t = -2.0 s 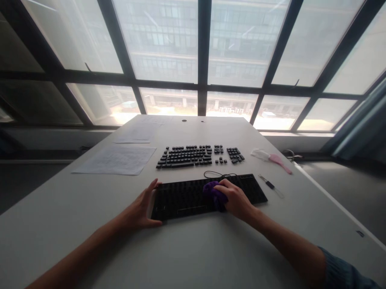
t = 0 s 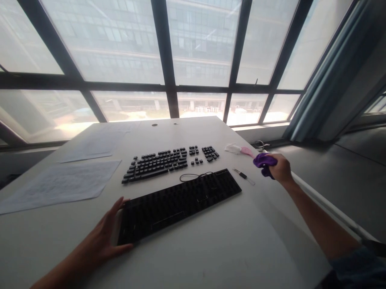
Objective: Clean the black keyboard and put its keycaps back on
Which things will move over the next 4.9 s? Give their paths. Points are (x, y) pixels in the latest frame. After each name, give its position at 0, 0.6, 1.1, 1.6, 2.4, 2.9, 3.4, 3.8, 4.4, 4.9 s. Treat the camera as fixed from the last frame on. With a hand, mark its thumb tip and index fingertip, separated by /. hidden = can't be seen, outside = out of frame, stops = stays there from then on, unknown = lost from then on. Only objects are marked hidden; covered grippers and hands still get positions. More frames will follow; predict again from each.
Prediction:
purple cloth: (265, 163) (265, 182) (265, 182) (265, 182) (265, 182) hidden hidden hidden hidden hidden
black Escape keycap: (135, 158) (135, 158) (135, 158) (135, 158) (126, 159) (119, 205) (120, 206) stops
left hand: (131, 239)/(121, 200) (131, 245)/(118, 200) (107, 233)/(110, 197) (126, 161)/(128, 158) (127, 159)/(126, 157) (119, 207)/(123, 203) (119, 209)/(124, 205) (120, 211)/(125, 209) (121, 208)/(124, 206) (121, 207)/(123, 206)
right hand: (269, 161)/(264, 156) (247, 163)/(246, 159) (226, 169)/(225, 170) (229, 168)/(227, 171) (230, 167)/(228, 170) (187, 175)/(186, 179) (153, 191)/(155, 197) (154, 192)/(156, 199) stops

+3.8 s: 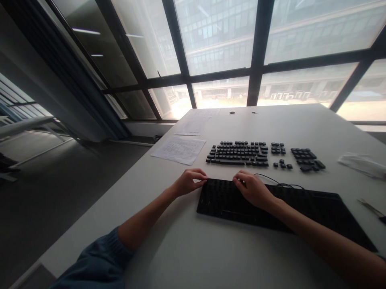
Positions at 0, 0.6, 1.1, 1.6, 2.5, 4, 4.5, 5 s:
small black keycap: (208, 161) (208, 161) (208, 161) (208, 161) (208, 161) (203, 204) (203, 205) (203, 209)
small black keycap: (213, 161) (213, 161) (213, 161) (213, 161) (213, 161) (209, 203) (209, 205) (208, 208)
left hand: (207, 181)/(210, 181) (208, 179)/(209, 178) (208, 179)/(208, 178) (208, 180)/(208, 178) (205, 164)/(206, 161) (201, 207)/(204, 204) (201, 208)/(205, 205) (201, 212)/(205, 209)
right hand: (234, 179)/(235, 185) (234, 180)/(234, 186) (234, 181)/(235, 186) (234, 181)/(234, 187) (230, 170)/(228, 171) (210, 205)/(207, 206) (210, 208)/(207, 209) (211, 209)/(207, 210)

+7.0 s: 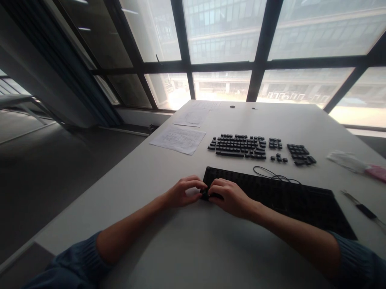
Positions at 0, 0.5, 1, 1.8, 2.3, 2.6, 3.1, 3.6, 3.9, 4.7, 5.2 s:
small black keycap: (218, 153) (218, 153) (219, 153) (218, 198) (218, 201) (217, 201) hidden hidden hidden hidden hidden
black spacebar keycap: (232, 154) (232, 154) (232, 154) (243, 178) (244, 180) (245, 180) (240, 204) (236, 204) (235, 205) (239, 205) (239, 205)
left hand: (201, 195)/(207, 190) (217, 153)/(219, 152) (219, 153)/(219, 153) (220, 197)/(219, 197) (220, 200)/(219, 202) (219, 201)/(219, 204) (225, 197)/(229, 194) (225, 199)/(229, 197) (225, 200)/(230, 200) (224, 201)/(230, 202) (225, 203)/(229, 203)
right hand: (210, 199)/(209, 197) (234, 156)/(232, 155) (233, 157)/(231, 157) (245, 183)/(244, 179) (245, 183)/(244, 179) (245, 183)/(244, 181) (243, 202)/(240, 203) (242, 203)/(238, 204) (241, 204)/(237, 206) (253, 211)/(247, 211) (254, 212)/(248, 213)

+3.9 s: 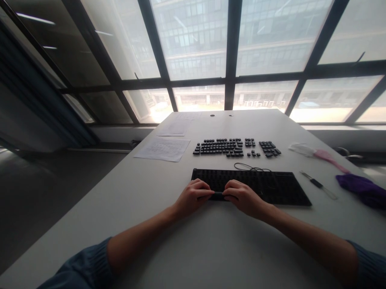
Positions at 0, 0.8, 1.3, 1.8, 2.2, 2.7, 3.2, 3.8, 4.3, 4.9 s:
black spacebar keycap: (218, 196) (224, 195) (225, 197) (229, 202) (231, 201) (230, 194) stops
small black keycap: (228, 156) (228, 156) (228, 156) (228, 156) (228, 156) (228, 156) (228, 155) (235, 170) (244, 191) (245, 194)
small black keycap: (232, 156) (232, 156) (232, 156) (232, 156) (232, 156) (232, 156) (232, 153) (231, 158) (253, 186) (252, 192)
left hand: (211, 195)/(216, 194) (210, 197)/(216, 196) (211, 198)/(215, 198) (212, 197)/(214, 188) (215, 201)/(219, 191) (220, 163)/(220, 161) (229, 155)/(228, 155) (234, 172)/(234, 170) (243, 192)/(245, 192) (244, 194)/(246, 194)
right hand: (225, 196)/(222, 198) (235, 200)/(231, 201) (236, 200)/(232, 202) (240, 198)/(235, 189) (243, 203)/(235, 195) (255, 165)/(251, 161) (232, 154)/(232, 156) (231, 159)/(229, 160) (251, 185)/(249, 185) (251, 193)/(249, 194)

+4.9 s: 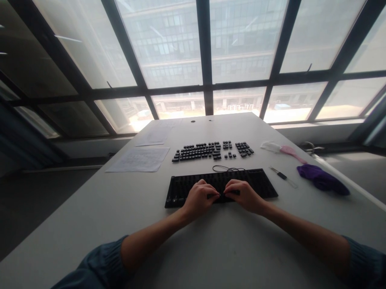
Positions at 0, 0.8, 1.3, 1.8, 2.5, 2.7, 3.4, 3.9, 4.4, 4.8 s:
small black keycap: (215, 158) (215, 158) (215, 158) (215, 157) (230, 190) (230, 191) (232, 195) (231, 195) stops
small black keycap: (219, 157) (219, 157) (219, 157) (219, 156) (237, 188) (236, 191) stops
left hand: (220, 196)/(221, 196) (220, 199)/(219, 201) (217, 178)/(218, 178) (215, 157)/(216, 157) (230, 191)/(231, 190) (231, 193)/(232, 192) (234, 196)/(232, 199) (234, 196)/(231, 200) (226, 166)/(227, 164) (226, 155)/(226, 153)
right hand: (225, 194)/(224, 196) (224, 197)/(225, 203) (226, 178)/(224, 177) (220, 157)/(219, 159) (239, 189)/(237, 188) (239, 193)/(237, 193) (238, 194)/(238, 198) (237, 194)/(240, 200) (240, 164)/(238, 163) (232, 155)/(230, 156)

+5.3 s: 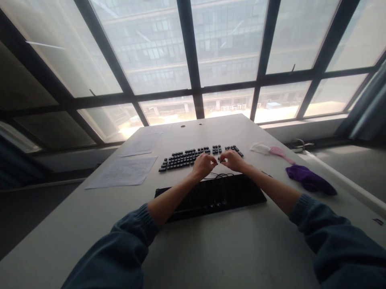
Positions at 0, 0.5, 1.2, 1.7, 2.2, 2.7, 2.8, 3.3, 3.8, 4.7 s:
black arrow keycap: (216, 163) (230, 198) (233, 202) (233, 202) (234, 202) (235, 199) (235, 199) (235, 199) hidden hidden
black arrow keycap: (219, 161) (237, 197) (237, 200) (236, 200) (238, 201) (240, 197) (240, 197) (240, 197) hidden hidden
black arrow keycap: (220, 158) (220, 158) (220, 158) (220, 158) (220, 158) (220, 158) (220, 158) (221, 157) (236, 191) (237, 194)
black arrow keycap: (224, 161) (224, 161) (224, 161) (224, 161) (224, 161) (224, 161) (224, 161) (224, 160) (243, 190) (243, 196)
left hand: (217, 164)/(218, 164) (230, 201)/(233, 200) (232, 203)/(236, 204) (232, 201)/(235, 202) (234, 202)/(233, 207) (227, 180)/(229, 180) (220, 165)/(223, 164) (221, 157)/(222, 157) (235, 190)/(235, 189) (237, 195)/(238, 197)
right hand: (223, 162)/(221, 163) (241, 202)/(237, 201) (241, 202)/(237, 201) (240, 202)/(236, 203) (239, 202)/(242, 207) (237, 185)/(236, 185) (233, 171)/(232, 171) (224, 160)/(224, 161) (245, 192)/(243, 192) (244, 199)/(244, 203)

